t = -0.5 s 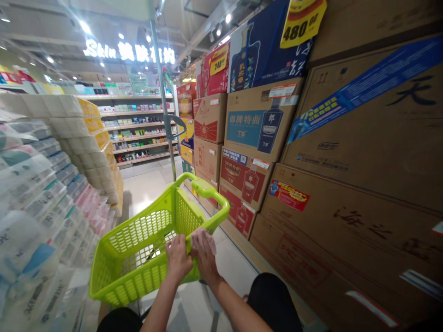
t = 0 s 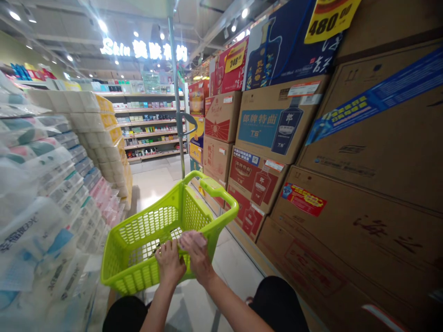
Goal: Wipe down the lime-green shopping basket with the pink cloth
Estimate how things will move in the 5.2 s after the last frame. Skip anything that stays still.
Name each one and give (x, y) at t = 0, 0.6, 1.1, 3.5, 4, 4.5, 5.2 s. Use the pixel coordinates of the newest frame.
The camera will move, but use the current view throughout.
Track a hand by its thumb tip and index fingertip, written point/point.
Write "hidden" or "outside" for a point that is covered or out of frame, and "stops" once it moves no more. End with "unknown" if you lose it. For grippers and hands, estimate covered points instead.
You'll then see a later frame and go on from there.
lime-green shopping basket cart: (166, 235) (170, 235) (170, 227) (182, 216) (178, 222) (177, 220) (168, 225)
pink cloth: (192, 241) (203, 232) (200, 225) (203, 236) (190, 257) (189, 253) (197, 222)
left hand: (177, 259)/(178, 245) (168, 268)/(173, 247) (156, 270)/(160, 250) (183, 263)/(189, 259) (180, 255)/(185, 252) (179, 259)/(182, 258) (172, 238)/(178, 237)
right hand: (194, 245)/(187, 233) (198, 229)/(192, 221) (197, 228)/(188, 219) (202, 240)/(204, 232) (190, 262)/(193, 252) (188, 258)/(190, 249) (198, 226)/(198, 220)

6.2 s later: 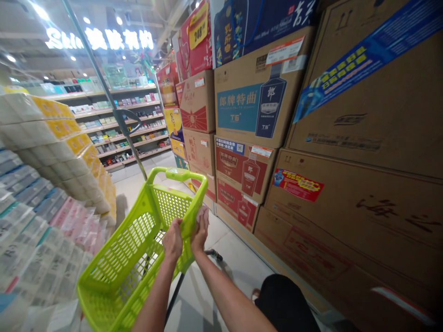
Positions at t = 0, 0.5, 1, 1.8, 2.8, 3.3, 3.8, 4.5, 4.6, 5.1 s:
lime-green shopping basket cart: (145, 247) (149, 251) (155, 253) hidden (156, 247) (154, 240) (153, 235) (149, 237) (149, 237) (156, 241)
pink cloth: (203, 215) (206, 210) (203, 218) (193, 229) (191, 259) (186, 245) (186, 248) (184, 261) (184, 258) (189, 231)
left hand: (175, 223)/(183, 223) (180, 224)/(192, 222) (184, 238)/(193, 231) unknown
right hand: (198, 219)/(202, 207) (202, 218)/(204, 206) (202, 229)/(202, 217) (195, 243)/(192, 228) (188, 264)/(186, 247) (189, 264)/(185, 246) (191, 266)/(183, 249) (188, 269)/(175, 264) (189, 265)/(175, 261) (189, 237)/(181, 233)

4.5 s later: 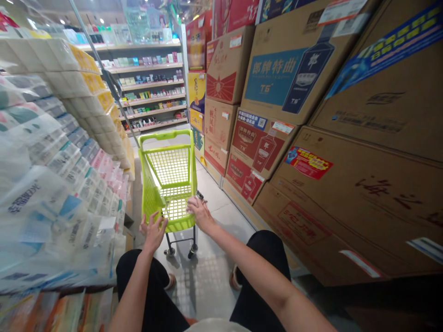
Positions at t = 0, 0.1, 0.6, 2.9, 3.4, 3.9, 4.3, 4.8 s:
lime-green shopping basket cart: (169, 183) (169, 182) (173, 186) (176, 175) (177, 172) (176, 174) (172, 176) (170, 179)
pink cloth: (194, 204) (194, 202) (200, 185) (222, 181) (226, 185) (221, 197) (221, 199) (216, 204)
left hand: (166, 219)/(166, 221) (168, 221)/(166, 225) (174, 229)/(171, 229) (197, 202)/(193, 199) (198, 199)/(193, 199) (201, 199)/(196, 199) (203, 198)/(199, 197) (207, 203)/(203, 201)
right hand: (196, 209)/(187, 205) (198, 207)/(187, 203) (199, 189)/(193, 185) (218, 187)/(214, 185) (219, 189)/(215, 179) (211, 198)/(215, 193) (222, 195)/(224, 183) (215, 202)/(208, 197)

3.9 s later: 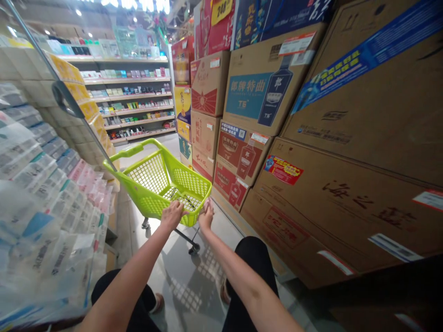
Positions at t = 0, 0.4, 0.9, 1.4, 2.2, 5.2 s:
lime-green shopping basket cart: (161, 184) (158, 186) (155, 190) (160, 192) (164, 194) (171, 193)
pink cloth: (208, 206) (208, 208) (202, 214) (198, 211) (190, 207) (187, 203)
left hand: (187, 209)/(183, 209) (190, 208)/(186, 208) (193, 213)/(190, 211) (172, 204)/(173, 203) (171, 201)/(162, 204) (169, 208)/(169, 206)
right hand: (197, 207)/(202, 202) (209, 204)/(211, 192) (202, 211)/(195, 206) unknown

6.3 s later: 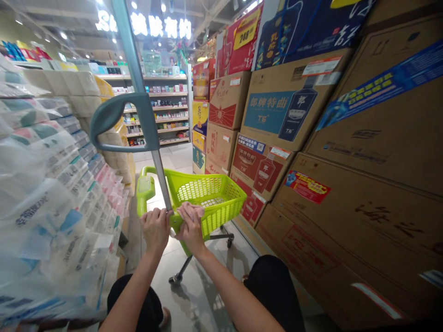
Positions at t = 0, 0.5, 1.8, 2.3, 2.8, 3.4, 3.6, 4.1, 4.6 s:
lime-green shopping basket cart: (192, 201) (195, 202) (192, 199) (187, 202) (184, 203) (184, 202) (185, 203) (182, 202) (174, 201)
pink cloth: (192, 215) (201, 226) (194, 226) (186, 242) (187, 240) (183, 219) (184, 217) (210, 208) (205, 216)
left hand: (170, 214)/(168, 216) (176, 213)/(173, 216) (168, 213)/(164, 216) (153, 220)/(162, 210) (153, 221)/(159, 210) (147, 222)/(150, 205) (155, 223)/(154, 208) (174, 224)/(180, 211) (181, 224)/(187, 214)
right hand: (188, 220)/(180, 207) (195, 232)/(197, 221) (198, 222)/(194, 222) (180, 241)/(173, 240) (182, 237)/(176, 236) (171, 229)/(163, 225) (172, 226)/(165, 222) (207, 210)/(202, 211) (203, 217)/(194, 216)

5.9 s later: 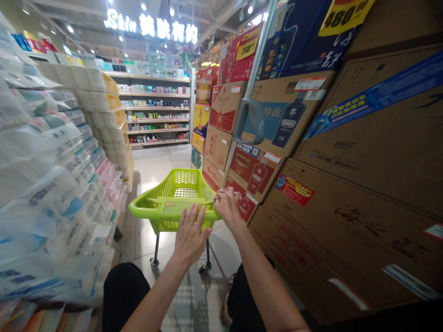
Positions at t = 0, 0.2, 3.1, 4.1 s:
lime-green shopping basket cart: (176, 199) (178, 198) (168, 195) (157, 190)
pink cloth: (227, 196) (236, 206) hidden (186, 201)
left hand: (209, 228)/(206, 208) (204, 225)/(203, 208) (170, 201)/(167, 203) (158, 210)/(159, 220)
right hand: (221, 196)/(216, 197) (226, 210)/(219, 207) unknown

